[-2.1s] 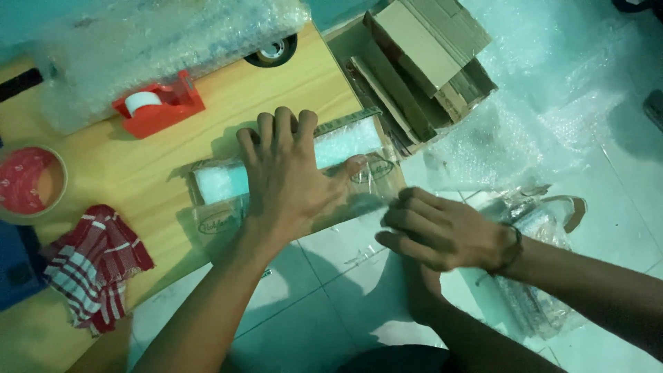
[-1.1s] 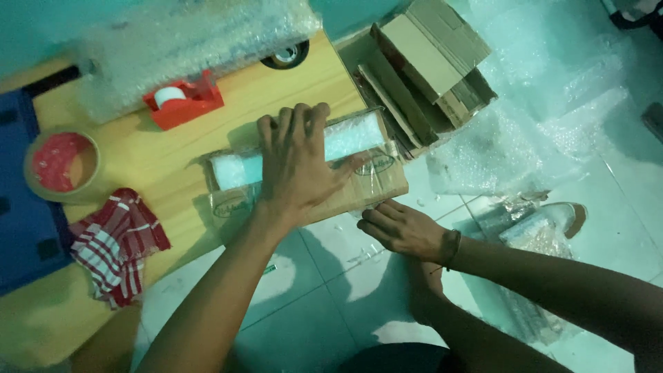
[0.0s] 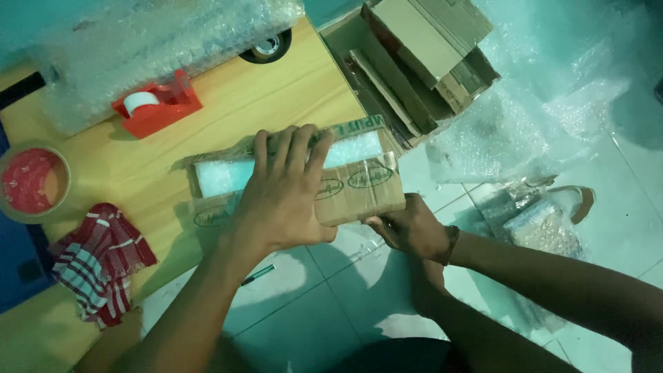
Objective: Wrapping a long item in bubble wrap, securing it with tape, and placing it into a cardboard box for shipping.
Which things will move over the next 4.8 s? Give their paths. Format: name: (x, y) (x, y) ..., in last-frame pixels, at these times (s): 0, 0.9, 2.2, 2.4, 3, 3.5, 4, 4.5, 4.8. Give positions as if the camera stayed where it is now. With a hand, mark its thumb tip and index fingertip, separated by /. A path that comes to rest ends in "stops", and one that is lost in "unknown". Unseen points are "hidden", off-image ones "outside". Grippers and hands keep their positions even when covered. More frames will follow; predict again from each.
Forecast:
folded brown cardboard with green print: (311, 197) (311, 195) (278, 197) (278, 198) stops
long light-blue bubble-wrapped item: (288, 164) (289, 167) (255, 169) stops
short clear tape strip: (371, 221) hidden (436, 161) (434, 166) (393, 191) (409, 196) (398, 187) hidden hidden
left hand: (330, 226)/(331, 135) (338, 236)/(333, 149) (302, 237)/(296, 144) (302, 236)/(295, 143) (301, 240)/(293, 143) (303, 238)/(293, 143) stops
right hand: (367, 217)/(389, 229) (376, 219)/(402, 214) (451, 160)/(438, 174) (448, 164)/(438, 180) (412, 189)/(403, 187) (414, 196)/(426, 210) (406, 207)/(393, 186) (405, 204)/(409, 199) (406, 211)/(393, 202)

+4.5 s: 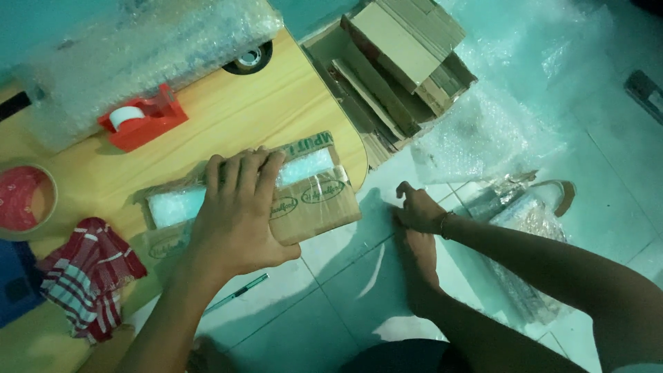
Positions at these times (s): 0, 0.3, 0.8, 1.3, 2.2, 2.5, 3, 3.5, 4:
right hand: (394, 209)/(398, 204) (396, 216)/(382, 207) (397, 214)/(385, 200) (396, 178)/(407, 193) (410, 163)/(426, 174) (411, 165)/(407, 150) (402, 169)/(397, 149) (353, 187)/(357, 179) (346, 178)/(354, 179)

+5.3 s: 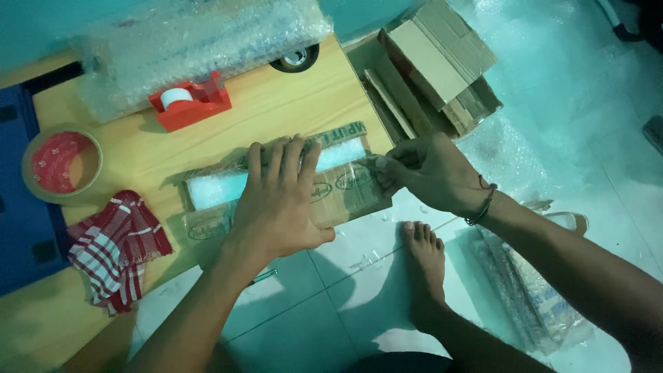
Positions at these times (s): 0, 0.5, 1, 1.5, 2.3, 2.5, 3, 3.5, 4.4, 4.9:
long clear tape strip: (352, 172) (354, 172) (355, 167) (348, 163) (348, 162) (354, 162) (354, 160) (350, 159) (358, 160) (371, 153)
left hand: (333, 237)/(314, 143) (332, 233)/(313, 143) (333, 231)/(314, 141) (331, 225)/(311, 158) (322, 223)/(313, 149) (326, 223)/(312, 148) (331, 223)/(315, 148) (333, 224)/(313, 151) (358, 222)/(315, 143) (375, 157)/(386, 142)
right hand: (386, 168)/(386, 172) (387, 169)/(380, 165) (377, 156)/(402, 134) (362, 153)/(365, 131) (367, 151)/(364, 132) (384, 159)/(385, 136) (372, 153)/(365, 134) (377, 149)/(356, 125) (391, 162)/(373, 131) (387, 158)/(380, 129)

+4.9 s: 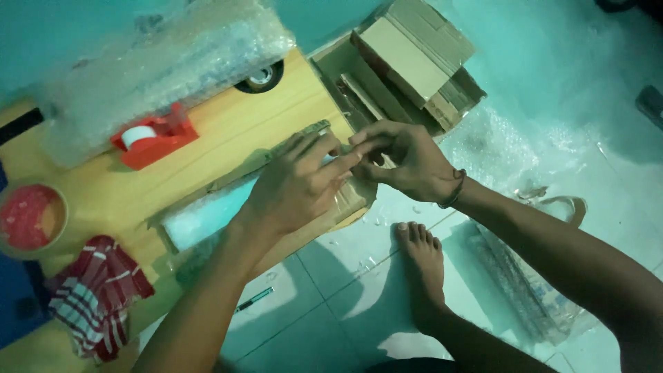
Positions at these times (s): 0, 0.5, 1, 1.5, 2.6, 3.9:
folded brown cardboard with green print: (278, 224) (286, 232) (287, 231) (289, 228) (283, 232) (270, 242)
long light-blue bubble-wrapped item: (247, 197) (245, 200) (243, 202) (243, 198) (242, 202) (238, 209)
long clear tape strip: (347, 166) (355, 172) (356, 172) (355, 171) (348, 176) (324, 184)
left hand: (349, 171)/(359, 155) (342, 153)/(360, 157) (343, 155)/(359, 157) (342, 152)/(350, 167) (323, 168)/(340, 171) (333, 208)/(328, 204)
right hand: (363, 169)/(353, 141) (367, 170)/(360, 111) (360, 170)/(357, 142) (364, 178)/(364, 172) (364, 171)/(363, 151) (344, 180)/(339, 169)

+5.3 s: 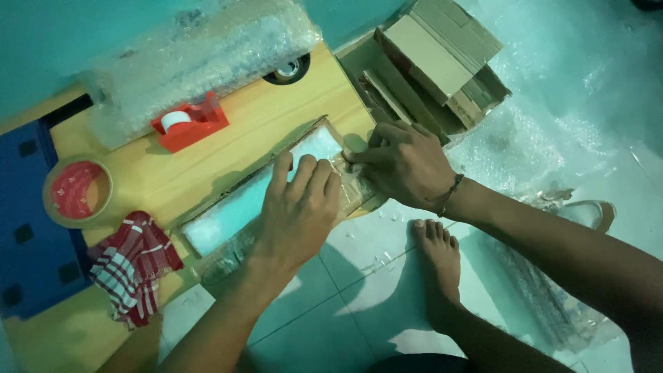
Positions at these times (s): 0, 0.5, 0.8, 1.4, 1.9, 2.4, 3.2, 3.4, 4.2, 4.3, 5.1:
folded brown cardboard with green print: (284, 226) (285, 229) (283, 228) (282, 223) (284, 228) (274, 223) (248, 223) (244, 218) (246, 209) (245, 206) (251, 205)
long clear tape strip: (340, 172) (336, 175) (336, 179) (340, 205) (342, 204) (329, 209) (320, 200) (314, 202) (313, 191) (312, 188) (305, 184)
left hand: (330, 173)/(328, 176) (335, 173)/(327, 184) (342, 184)/(330, 197) (338, 219)/(332, 226) (353, 204)/(341, 212) (342, 221)/(321, 242) (335, 236)/(334, 197) (342, 230)/(338, 211) (324, 223)/(324, 223) (322, 225)/(320, 225) (343, 202)/(273, 149)
right hand: (363, 172)/(360, 163) (365, 172)/(363, 164) (364, 171)/(361, 162) (361, 168)/(358, 161) (337, 193)/(329, 179) (328, 184)/(327, 181) (361, 211)/(344, 191) (361, 209)/(344, 183) (358, 198)/(359, 185) (357, 195)/(357, 183) (363, 170)/(367, 172)

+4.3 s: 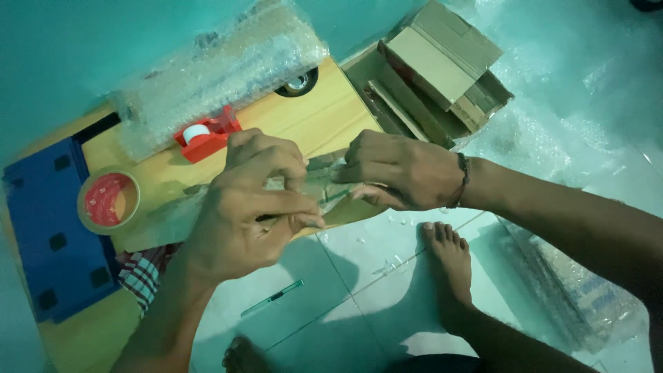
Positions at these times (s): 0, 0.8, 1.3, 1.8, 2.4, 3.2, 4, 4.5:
folded brown cardboard with green print: (252, 205) (258, 206) (247, 218) (258, 231) (289, 216) (289, 226) (290, 230) (294, 232)
long clear tape strip: (312, 186) (305, 183) (296, 199) (303, 234) (317, 248) (257, 259) (205, 322) outside
left hand: (322, 220)/(320, 220) (341, 200)/(274, 151) (348, 200)/(343, 214) (339, 236)/(339, 243) (335, 294)/(328, 301) (224, 313)/(218, 337) (248, 350)/(239, 342) (242, 351)/(236, 345)
right hand: (356, 193)/(355, 182) (361, 170)/(366, 172) (358, 189)/(348, 173) (379, 209)/(353, 205) (373, 178)/(367, 172) (352, 190)/(345, 170) (353, 186)/(342, 167) (350, 201)/(344, 201)

